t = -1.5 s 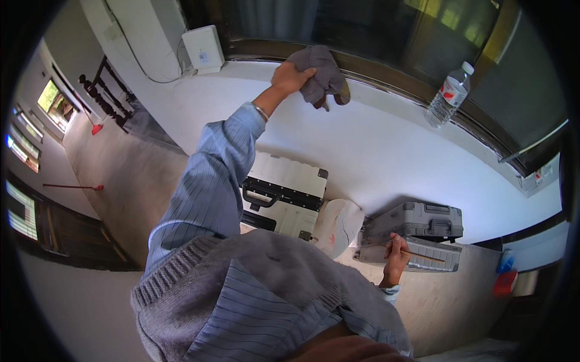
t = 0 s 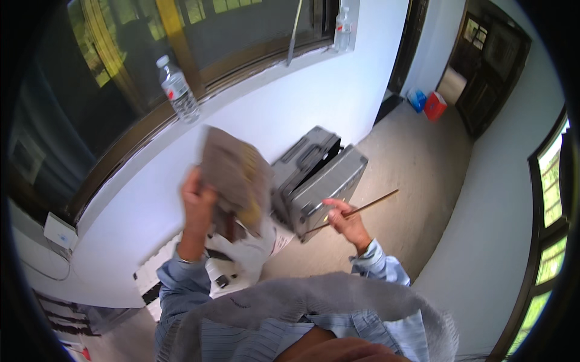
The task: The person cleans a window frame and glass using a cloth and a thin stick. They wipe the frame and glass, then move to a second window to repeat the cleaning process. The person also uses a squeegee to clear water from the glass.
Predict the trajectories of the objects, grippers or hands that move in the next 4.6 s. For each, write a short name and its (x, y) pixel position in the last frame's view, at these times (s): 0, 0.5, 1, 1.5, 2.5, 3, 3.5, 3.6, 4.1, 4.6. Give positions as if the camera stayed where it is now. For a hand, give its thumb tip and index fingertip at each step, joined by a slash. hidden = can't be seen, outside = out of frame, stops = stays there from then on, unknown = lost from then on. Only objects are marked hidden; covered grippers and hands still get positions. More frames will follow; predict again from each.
grey-brown cleaning cloth: (236, 179) (410, 177) (430, 134) (420, 118) (418, 128) (403, 136) (362, 158) (356, 161) (359, 148) (353, 118)
thin wooden stick: (353, 212) (426, 176) (460, 131) (445, 112) (435, 108) (423, 116) (384, 134) (381, 134) (373, 117) (356, 150)
long metal-handled duster with grey head: (297, 18) (297, 18) (297, 18) (289, 48) (379, 93) (352, 124) (307, 155) (296, 159) (275, 182) (271, 182)
left hand: (211, 183)/(212, 166) (414, 176)/(412, 165) (299, 6)/outside (286, 1)/(280, 4) (360, 120)/(357, 118) (317, 162)/(312, 160) (247, 215)/(243, 215) (237, 220)/(234, 219) (208, 243)/(206, 243) (202, 247)/(194, 233)
right hand: (330, 213)/(325, 203) (401, 187)/(397, 175) (440, 139)/(430, 136) (428, 120)/(426, 122) (429, 138)/(424, 134) (415, 145)/(410, 142) (371, 157)/(368, 161) (368, 158)/(364, 162) (363, 140)/(352, 143) (364, 121)/(351, 111)

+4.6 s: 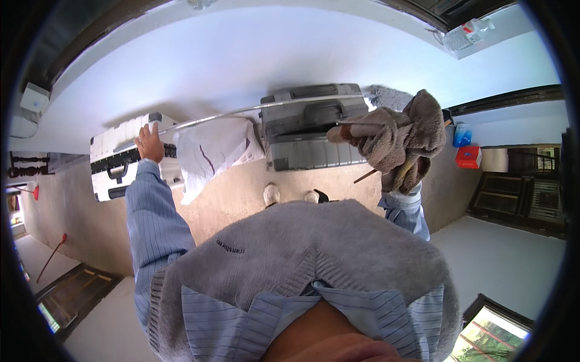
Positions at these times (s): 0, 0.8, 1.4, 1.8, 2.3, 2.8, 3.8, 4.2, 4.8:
grey-brown cleaning cloth: (399, 138) (422, 105) (369, 74) (331, 41) outside outside (422, 11) (430, 20) outside
thin wooden stick: (368, 175) (459, 95) (425, 74) (426, 73) (423, 24) (431, 25) (444, 28) (449, 31) outside
long metal-handled duster with grey head: (270, 105) (428, 69) stops
left hand: (159, 140)/(157, 122) (334, 87)/(338, 78) (303, 50)/(324, 28) unknown
right hand: (405, 157)/(404, 126) (439, 114)/(427, 95) (397, 93)/(389, 77) (412, 86)/(402, 70) (451, 18)/(446, 9) (447, 9)/(465, 4) (476, 28)/(465, 16) (475, 33)/(470, 23) outside

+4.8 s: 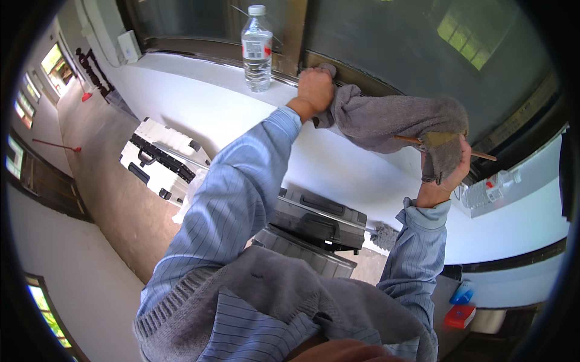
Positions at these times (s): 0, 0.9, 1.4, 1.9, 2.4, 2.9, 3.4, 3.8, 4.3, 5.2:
grey-brown cleaning cloth: (394, 122) (472, 215) (471, 212) (464, 214) (448, 204) (397, 169) (436, 197) (454, 191) (389, 130) (420, 147)
thin wooden stick: (419, 141) (491, 260) (492, 258) (492, 256) (486, 244) (455, 211) (484, 227) (462, 224) (407, 164) (443, 178)
sliding glass window sash with labelled frame: (421, 50) (421, 50) (421, 50) (410, 49) (373, 41) outside (302, 34) stops
left hand: (327, 80)/(325, 77) (485, 147)/(499, 146) (487, 147)/(498, 141) (470, 129)/(482, 123) (422, 85)/(441, 78) (357, 60)/(365, 48) (413, 133)/(416, 123) (414, 138)/(411, 127) (337, 85)/(326, 77) (359, 102)/(355, 94)
right hand: (461, 138)/(453, 125) (486, 260)/(489, 234) (485, 260)/(489, 231) (488, 253)/(488, 232) (476, 243)/(475, 228) (447, 211)/(442, 176) (477, 228)/(475, 210) (478, 219)/(488, 210) (451, 152)/(442, 140) (462, 170)/(476, 160)

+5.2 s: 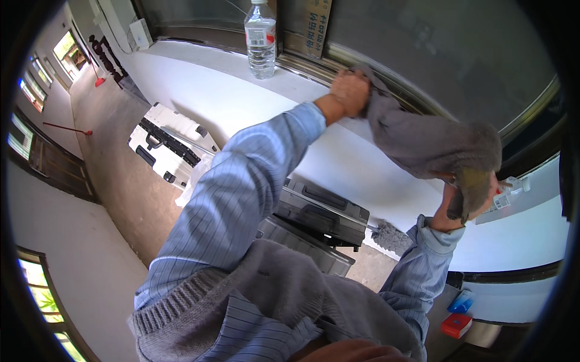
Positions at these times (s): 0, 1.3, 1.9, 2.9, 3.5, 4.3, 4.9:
grey-brown cleaning cloth: (428, 145) (404, 123) (407, 125) (445, 173) (465, 207) (475, 229) (470, 236)
thin wooden stick: (449, 179) (469, 149) (453, 140) (523, 204) (493, 226) (495, 251) (486, 258)
left hand: (367, 94)/(364, 86) (313, 40)/(313, 45) (312, 79)/(310, 77) (376, 63)/(375, 66) (436, 145)/(436, 144) (446, 155)/(447, 154) (430, 134)/(433, 134)
right hand: (470, 172)/(486, 163) (475, 149)/(505, 146) (467, 145)/(497, 134) (525, 205)/(547, 205) (523, 239)/(527, 226) (522, 273)/(524, 255) (518, 280)/(518, 263)

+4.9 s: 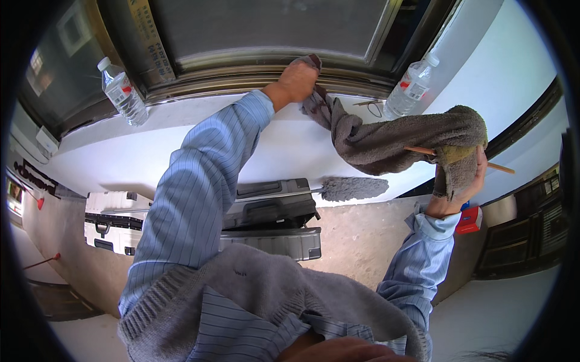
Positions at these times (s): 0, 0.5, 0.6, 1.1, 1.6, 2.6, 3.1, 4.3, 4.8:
grey-brown cleaning cloth: (399, 142) (412, 147) (414, 148) (417, 155) (419, 149) (297, 119) (343, 137) (413, 159) (399, 154)
thin wooden stick: (430, 152) (432, 160) (433, 161) (433, 169) (434, 166) (341, 127) (382, 146) (420, 177) (427, 173)
left hand: (307, 79)/(311, 77) (361, 87)/(368, 81) (368, 88)/(375, 80) (380, 92)/(388, 84) (347, 85)/(350, 78) (198, 93)/(203, 84) (268, 97)/(279, 86) (367, 105)/(379, 89) (314, 79)/(318, 77)
right hand: (483, 150)/(472, 134) (480, 158)/(470, 143) (479, 160)/(471, 146) (479, 169)/(471, 156) (484, 167)/(474, 153) (401, 104)/(396, 88) (420, 138)/(433, 124) (469, 176)/(466, 162) (482, 178)/(478, 161)

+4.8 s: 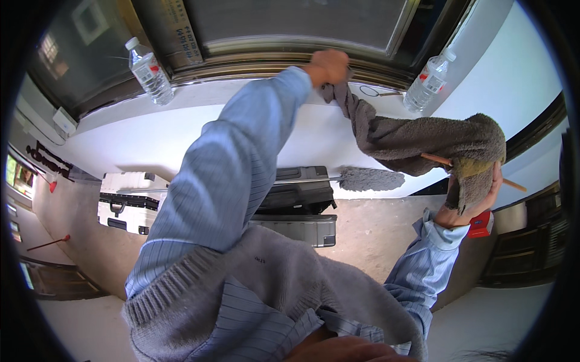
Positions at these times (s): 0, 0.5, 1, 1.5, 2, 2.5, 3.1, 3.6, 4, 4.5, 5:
grey-brown cleaning cloth: (419, 142) (361, 130) (352, 145) (436, 136) (403, 152) (231, 167) (218, 155) (302, 156) (333, 176) (442, 190) (484, 200)
thin wooden stick: (444, 161) (474, 132) hidden hidden hidden (369, 171) (385, 205) (373, 180) (425, 164) (539, 181) (532, 178)
left hand: (338, 68)/(342, 66) (246, 37)/(261, 25) (203, 68)/(207, 66) (293, 151)/(306, 139) (324, 192)/(326, 192) (154, 146)/(171, 127) (173, 128)/(196, 111) (262, 103)/(296, 100) (324, 148)/(326, 137) (399, 142)/(398, 131) (437, 88)/(413, 56)
right hand: (496, 169)/(492, 153) (476, 135)/(513, 128) (498, 149)/(510, 141) (465, 116)/(482, 100) (468, 129)/(492, 108) (338, 181)/(336, 170) (366, 200)/(360, 199) (346, 191)/(344, 189) (396, 168)/(395, 180) (509, 177)/(513, 162) (520, 182)/(513, 169)

